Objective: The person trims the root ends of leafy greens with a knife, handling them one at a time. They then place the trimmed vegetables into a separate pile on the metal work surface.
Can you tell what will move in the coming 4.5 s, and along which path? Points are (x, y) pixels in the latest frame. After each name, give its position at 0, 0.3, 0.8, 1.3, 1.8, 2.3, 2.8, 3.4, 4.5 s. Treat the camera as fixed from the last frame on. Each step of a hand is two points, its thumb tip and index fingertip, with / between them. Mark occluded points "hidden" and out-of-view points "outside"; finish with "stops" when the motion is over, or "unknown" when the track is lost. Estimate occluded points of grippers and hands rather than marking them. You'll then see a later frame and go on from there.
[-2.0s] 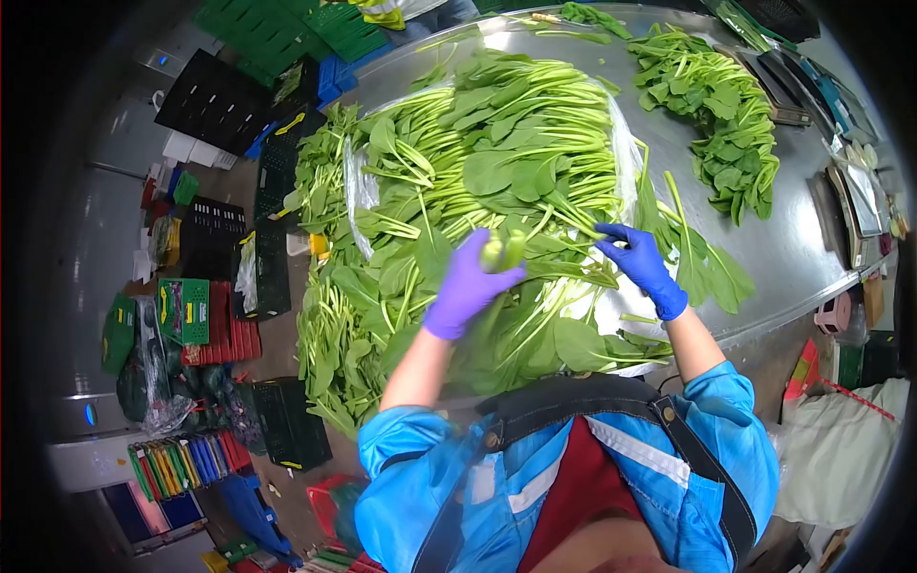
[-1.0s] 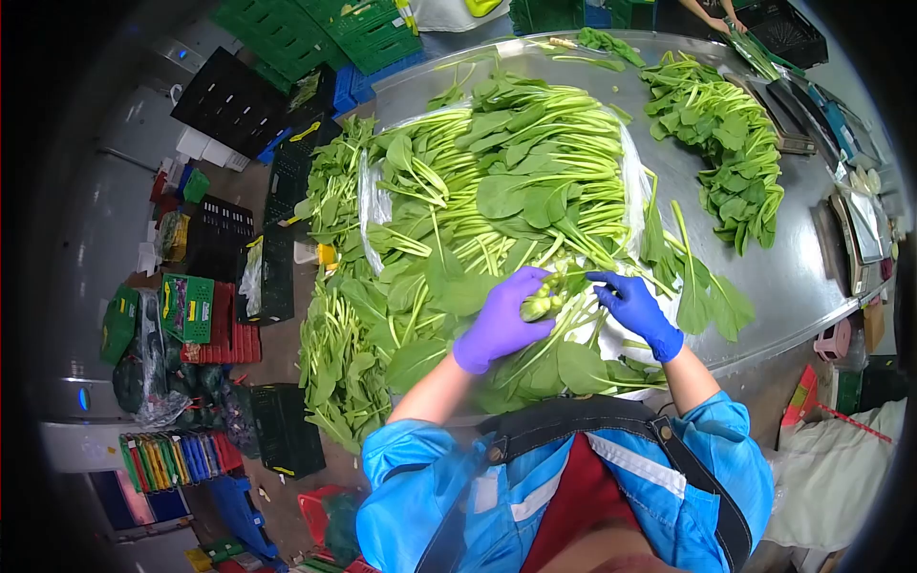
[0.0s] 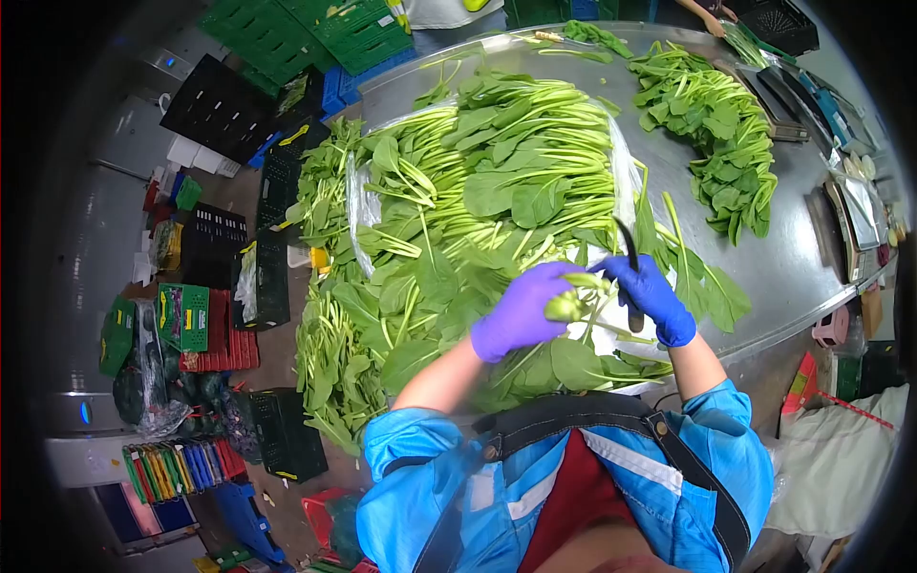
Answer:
small curved knife: (632, 272) (589, 279) (592, 270) (589, 265) (653, 194) (700, 138) (721, 111) (646, 173) (608, 278)
bunch of leafy greens: (542, 308) (535, 304) (533, 302) (523, 303) (532, 246) (640, 211) (723, 171) (732, 183) (732, 183)
bunch of leafy greens: hidden hidden hidden hidden hidden hidden hidden (537, 184) (527, 324)
left hand: (567, 324)/(576, 302) (563, 321)/(565, 271) (555, 316)/(553, 284) (545, 313)/(547, 279) (527, 197)/(542, 162) (642, 146)/(628, 133) (566, 219)/(566, 201) (591, 196)/(590, 178) (543, 281)/(544, 288)
right hand: (602, 270)/(594, 265) (592, 285)/(573, 254) (574, 284)/(565, 263) (571, 284)/(566, 266) (617, 178)/(603, 157) (665, 192)/(650, 182) (708, 112)/(723, 103) (646, 185)/(648, 172) (580, 289)/(569, 283)

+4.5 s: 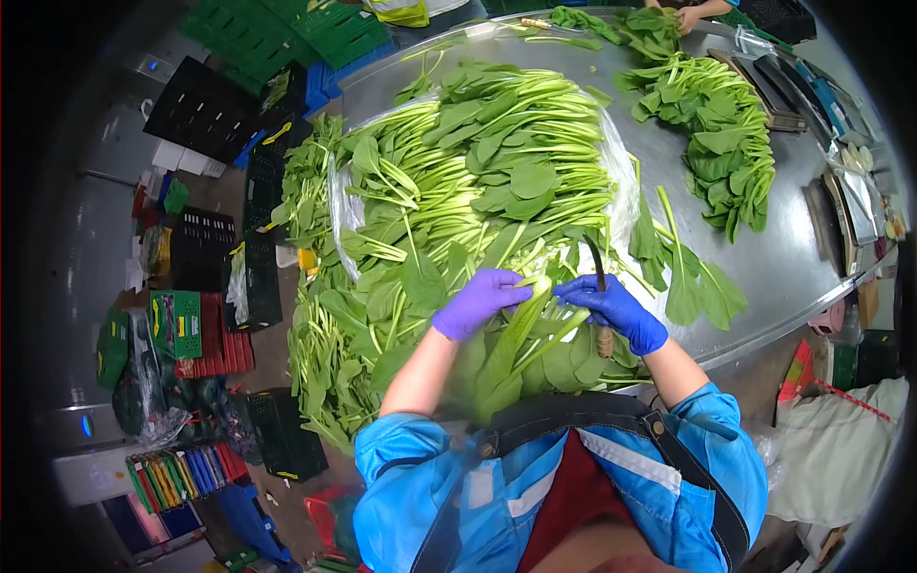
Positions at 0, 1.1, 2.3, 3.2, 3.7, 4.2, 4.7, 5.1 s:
small curved knife: (600, 286) (609, 184) (655, 249) (607, 205) (623, 226) (651, 264) (625, 268) (659, 242)
bunch of leafy greens: (516, 337) (499, 281) (537, 315) (568, 276) (531, 289) (570, 305) (596, 321) (545, 302)
left hand: (532, 292)/(533, 298) (546, 253)/(547, 236) (540, 272)/(519, 242) (636, 274)/(630, 256) (528, 271)/(528, 240) (599, 289)/(602, 268) (617, 315)/(614, 285) (558, 277)/(542, 268)
right hand: (571, 299)/(560, 292) (610, 202)/(609, 187) (625, 259)/(622, 261) (604, 215)/(602, 210) (608, 210)/(602, 194) (631, 278)/(621, 255) (625, 277)/(615, 266) (628, 246)/(634, 253)

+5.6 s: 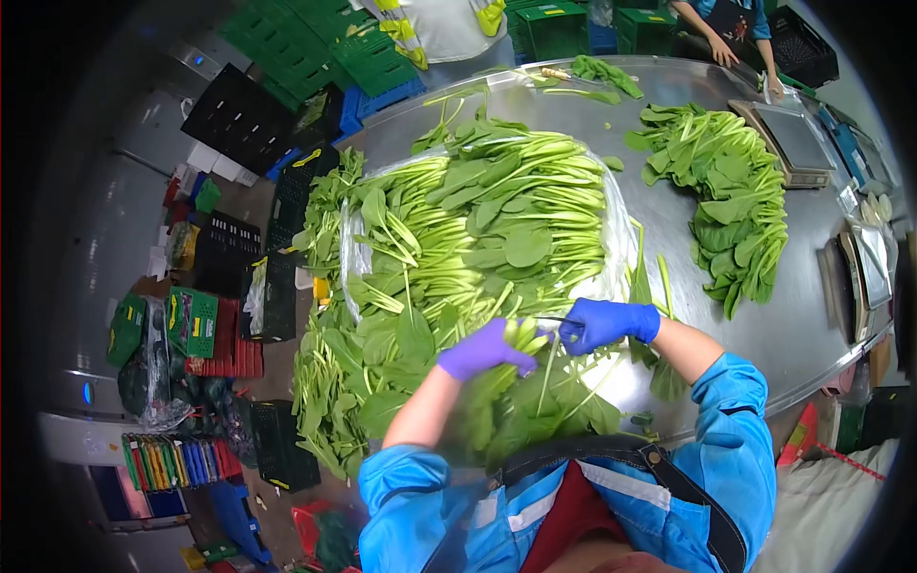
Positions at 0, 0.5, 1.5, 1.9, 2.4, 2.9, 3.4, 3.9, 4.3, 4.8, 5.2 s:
small curved knife: (563, 321) (587, 230) (610, 330) (591, 272) (589, 238) (581, 246) (602, 281) (625, 323) (615, 366) (615, 349) (626, 383)
bunch of leafy greens: (504, 365) (510, 333) (540, 377) (526, 355) (510, 341) (495, 365) (424, 421) (493, 434) (558, 414) (556, 403) (557, 427)
handful of leafy greens: hidden hidden hidden hidden (536, 252) (530, 264) (513, 284) (531, 338) stops
left hand: (535, 362)/(540, 343) (536, 326)/(526, 313) (559, 369)/(556, 342) (548, 351)/(550, 311) (534, 341)/(533, 291) (513, 363)/(511, 317) (428, 427)/(419, 375) (503, 441)/(505, 401) (575, 417)/(588, 388) (574, 417)/(583, 382) (568, 438)/(580, 405)
right hand: (568, 350)/(569, 344) (575, 240)/(581, 225) (576, 343)/(573, 333) (570, 279)/(567, 281) (592, 260)/(593, 223) (585, 272)/(588, 250) (624, 316)/(624, 285) (620, 343)/(615, 315) (598, 380)/(596, 359) (614, 357)/(609, 339) (593, 401)/(585, 381)

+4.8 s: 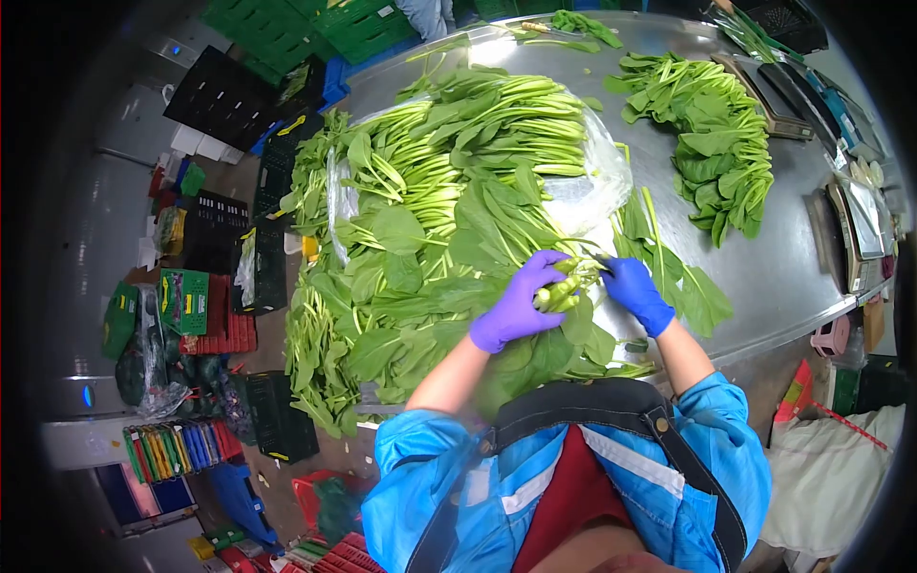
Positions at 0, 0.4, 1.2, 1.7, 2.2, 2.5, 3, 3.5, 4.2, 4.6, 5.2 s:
small curved knife: (602, 266) (615, 287) (608, 275) (604, 267) (613, 259) (659, 239) (624, 248) (597, 256) (616, 257) (592, 275) (600, 266)
bunch of leafy greens: (545, 308) (547, 337) (500, 304) (564, 305) (543, 310) (464, 298) (414, 310) (429, 305) (527, 326) (543, 324) (540, 331)
left hand: (564, 322)/(570, 285) (559, 349)/(569, 312) (513, 318)/(520, 267) (576, 314)/(583, 268) (548, 326)/(571, 289) (485, 310)/(490, 249) (431, 318)/(424, 256) (454, 309)/(444, 239) (534, 340)/(555, 289) (549, 341)/(564, 283) (547, 343)/(565, 287)
right hand: (602, 274)/(596, 257) (583, 306)/(572, 287) (591, 275)/(586, 251) (602, 272)/(592, 245) (577, 279)/(569, 255) (627, 241)/(631, 241) (575, 271)/(573, 254) (594, 274)/(599, 250) (589, 266)/(589, 245) (595, 282)/(575, 251) (571, 284)/(564, 269)

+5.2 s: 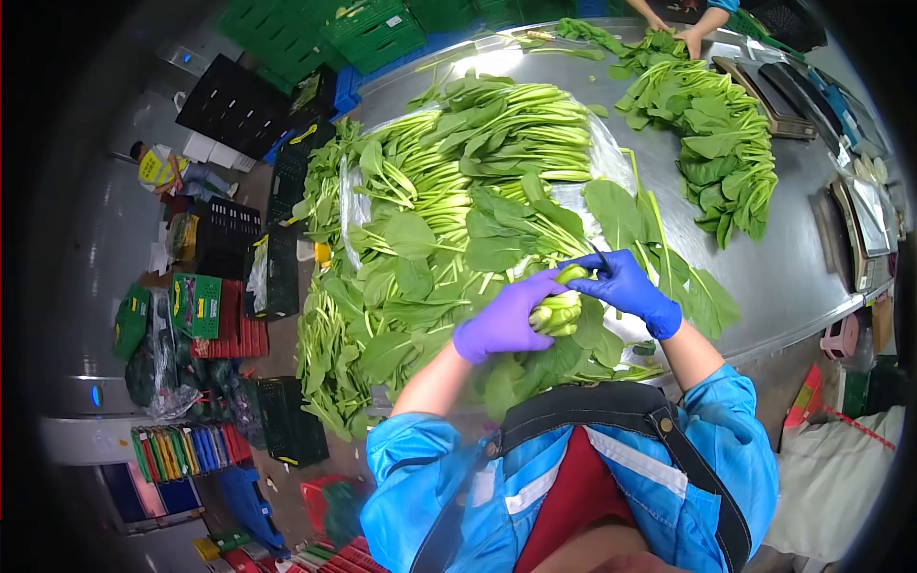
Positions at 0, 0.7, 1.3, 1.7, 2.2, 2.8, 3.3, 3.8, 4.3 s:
small curved knife: (603, 266) (597, 265) (667, 199) (701, 164) (732, 130) (618, 246) (594, 269) (587, 262) (540, 152)
bunch of leafy greens: (545, 327) (532, 317) (546, 243) (663, 216) (726, 184) (732, 190) stops
small bunch of leafy greens: hidden hidden hidden hidden hidden (523, 251) (538, 301) (523, 318) (502, 249)
left hand: (552, 341)/(570, 287) (536, 333)/(552, 279) (531, 196)/(544, 158) (649, 150)/(640, 142) (546, 264)/(539, 224) (575, 263)/(582, 250) (570, 277)/(567, 263) (537, 282)/(532, 264) (489, 187)/(499, 185)
right hand: (575, 284)/(569, 270) (608, 283)/(611, 266) (599, 236)/(594, 191) (687, 180)/(678, 172) (722, 136)/(743, 119) (608, 249)/(616, 233) (594, 275)/(581, 255) (563, 283)/(565, 276) (530, 176)/(541, 129)

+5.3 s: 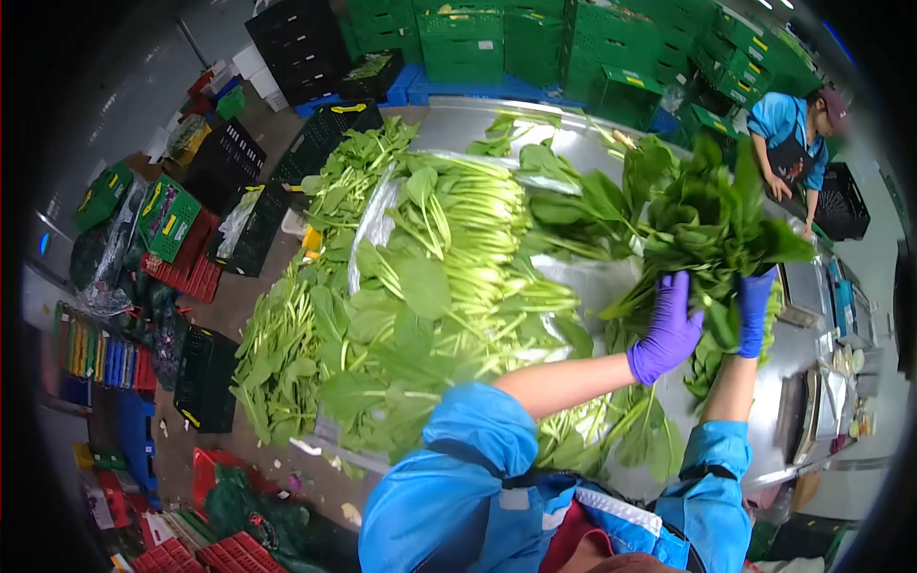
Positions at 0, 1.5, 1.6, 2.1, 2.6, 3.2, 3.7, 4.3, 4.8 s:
small curved knife: hidden (580, 453) (575, 460) (571, 429) (576, 469) (597, 451) (585, 460) (601, 450) (582, 471)
large bundle of leafy greens: (702, 229) (553, 360) stops
small bunch of leafy greens: hidden (534, 474) (526, 476) (488, 419) (522, 486) (484, 454) (479, 458) (524, 453) (504, 462)
left hand: (688, 303)/(670, 268) (565, 473)/(567, 459) (559, 473)/(558, 461) (532, 419)/(541, 409) (554, 482)/(560, 458) (520, 447)/(518, 422) (518, 461)/(521, 440) (547, 460)/(573, 446) (544, 462)/(544, 445)
right hand: (736, 255)/(745, 235) (574, 458)/(569, 443) (572, 464)/(566, 455) (566, 431)/(566, 425) (579, 471)/(577, 447) (564, 466)/(564, 459) (570, 471)/(570, 465) stops

